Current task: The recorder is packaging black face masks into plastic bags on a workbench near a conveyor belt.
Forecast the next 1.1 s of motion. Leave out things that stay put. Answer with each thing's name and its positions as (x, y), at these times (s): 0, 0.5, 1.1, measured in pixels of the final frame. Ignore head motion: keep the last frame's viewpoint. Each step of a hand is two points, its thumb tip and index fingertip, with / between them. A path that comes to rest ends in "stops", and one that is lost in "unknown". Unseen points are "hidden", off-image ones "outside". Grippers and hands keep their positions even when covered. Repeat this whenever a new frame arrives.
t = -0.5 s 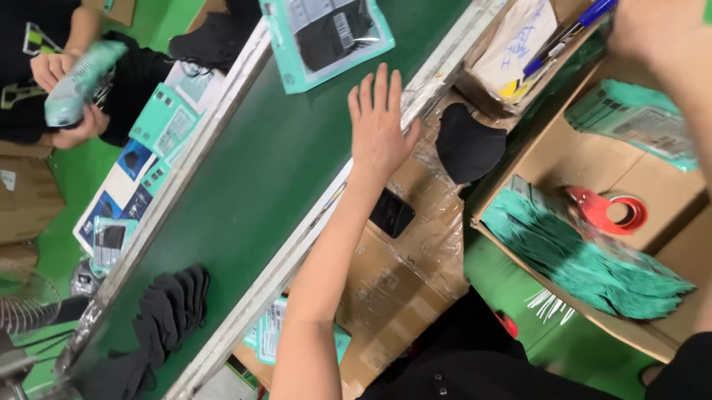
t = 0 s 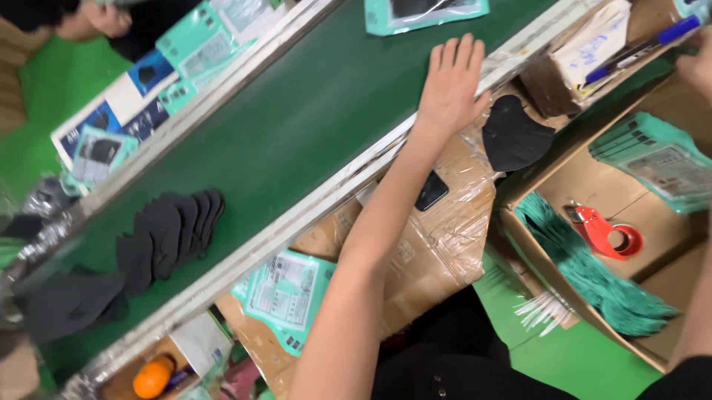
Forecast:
stack of black face masks: (169, 236) (169, 236) (282, 278)
left hand: (488, 91)/(481, 42) (300, 172)/(289, 152) (296, 274)/(305, 267)

